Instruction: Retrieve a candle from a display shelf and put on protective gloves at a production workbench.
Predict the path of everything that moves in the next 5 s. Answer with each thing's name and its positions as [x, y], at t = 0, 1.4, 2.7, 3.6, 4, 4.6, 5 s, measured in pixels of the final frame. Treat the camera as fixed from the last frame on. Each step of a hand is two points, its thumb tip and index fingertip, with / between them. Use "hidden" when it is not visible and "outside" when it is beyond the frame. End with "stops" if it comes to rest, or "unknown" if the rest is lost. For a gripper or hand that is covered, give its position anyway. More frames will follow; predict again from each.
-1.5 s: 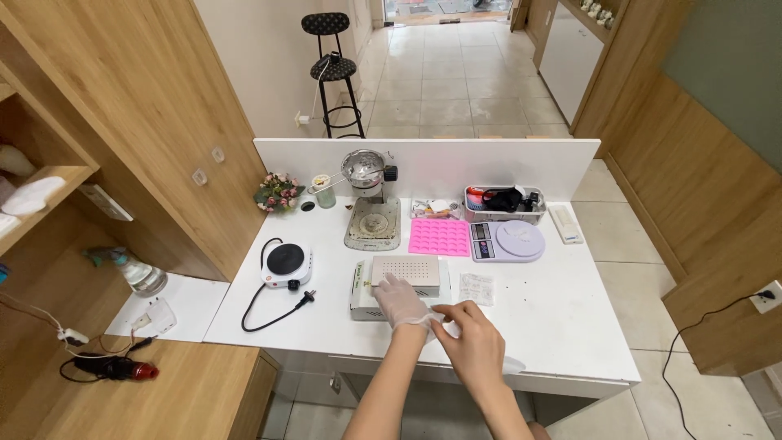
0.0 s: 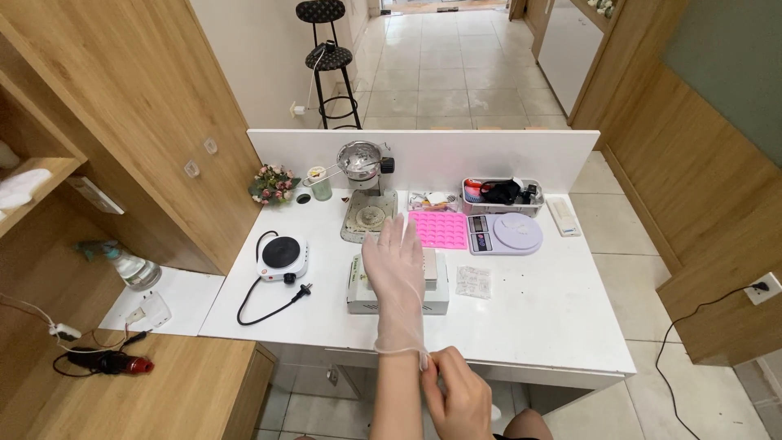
translucent disposable glove: [495, 413] [410, 306] [425, 315] [451, 295] [445, 297] [441, 307] [450, 304]
left hand: [367, 235]/[392, 218] [389, 303]/[405, 293] [425, 314]/[420, 311] [439, 329]/[430, 313] [446, 330]/[436, 340] [458, 337]/[446, 335] [450, 336]/[440, 334]
right hand: [429, 362]/[432, 362] [436, 341]/[443, 302] [437, 339]/[431, 328] [457, 316]/[455, 288] [453, 318]/[447, 298] [452, 325]/[447, 307] [451, 321]/[449, 294]

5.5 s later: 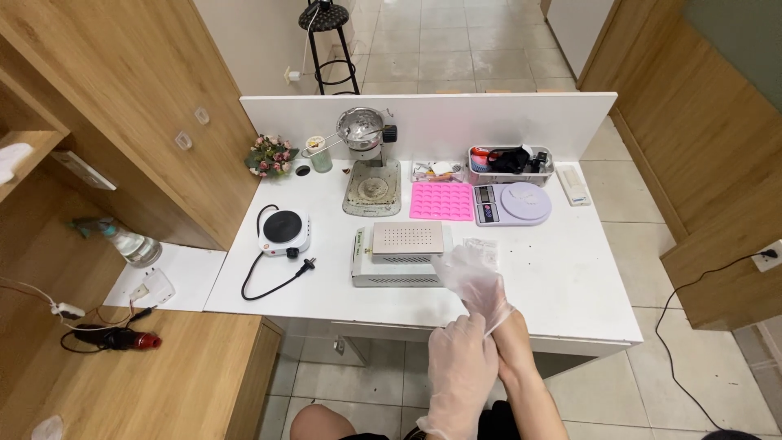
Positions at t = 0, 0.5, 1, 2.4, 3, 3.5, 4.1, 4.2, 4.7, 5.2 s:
translucent disposable glove: [473, 280] [480, 284] [496, 281] [478, 296] [478, 293] [491, 293] [491, 268] [494, 268] [529, 269] [508, 266]
left hand: [488, 334]/[481, 330] [493, 327]/[490, 329] [503, 332]/[497, 339] [421, 248]/[420, 224] [419, 251]/[409, 228] [476, 325]/[434, 273] [515, 318]/[506, 319] [503, 312]/[497, 317] [509, 328]/[504, 332] [495, 338]/[490, 349]
right hand: [499, 283]/[471, 281] [510, 276]/[469, 271] [518, 268]/[476, 255] [516, 291]/[470, 263] [519, 295]/[475, 265] [516, 295]/[484, 254] [517, 276]/[491, 245] [515, 275]/[494, 248] [559, 264]/[524, 237] [539, 261]/[517, 226]

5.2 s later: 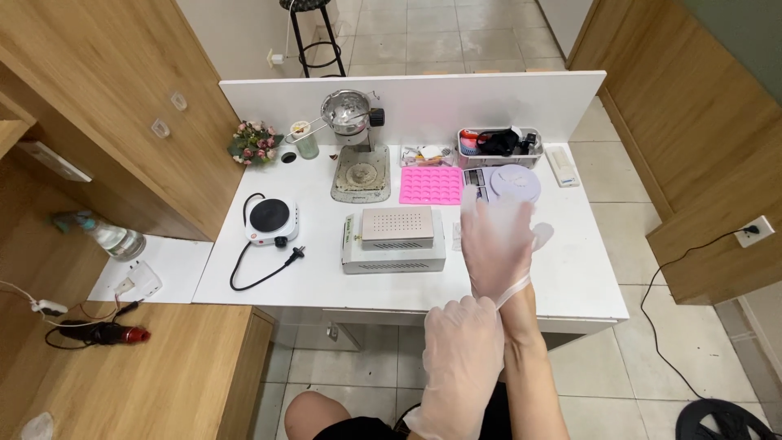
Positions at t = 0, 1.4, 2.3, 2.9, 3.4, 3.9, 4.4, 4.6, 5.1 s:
translucent disposable glove: [499, 247] [478, 268] [471, 277] [478, 244] [477, 244] [467, 245] [482, 253] stops
left hand: [486, 319]/[482, 329] [419, 225]/[438, 203] [423, 237]/[410, 202] [476, 305]/[462, 286] [467, 290]/[461, 297] [477, 305]/[466, 316] [440, 211]/[454, 217] [429, 203]/[446, 198] [427, 204]/[447, 193]
right hand: [530, 241]/[507, 206] [511, 280]/[479, 256] [498, 276]/[460, 243] [492, 242]/[473, 210] [504, 235]/[478, 221] [495, 235]/[467, 213] [513, 247]/[479, 219] stops

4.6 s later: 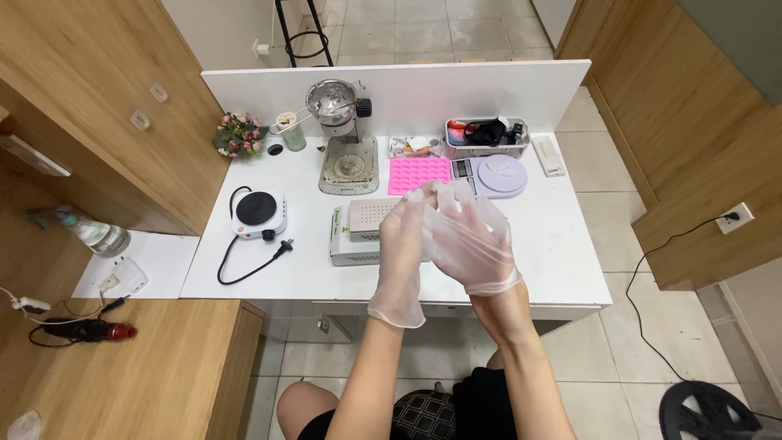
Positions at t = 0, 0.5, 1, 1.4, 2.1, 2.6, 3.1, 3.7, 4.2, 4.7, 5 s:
translucent disposable glove: [470, 241] [470, 247] [488, 243] [499, 226] [511, 191] [489, 208] [458, 226] [452, 258] [458, 263] [431, 275] [462, 270]
left hand: [417, 196]/[435, 191] [415, 197]/[436, 186] [463, 272]/[436, 232] [482, 264]/[475, 262] [488, 240]/[483, 244] [478, 246]/[468, 253] [442, 253]/[434, 255] [442, 280]/[445, 257] [449, 281]/[458, 252] [445, 307]/[449, 296] [456, 312]/[448, 302]
right hand: [503, 239]/[467, 214] [503, 240]/[465, 211] [521, 232]/[490, 199] [530, 224]/[507, 192] [548, 189]/[519, 159] [520, 190]/[493, 165] [472, 209]/[459, 197] [444, 248]/[446, 238] [463, 249]/[449, 246] [453, 256]/[426, 246] [488, 236]/[454, 222]

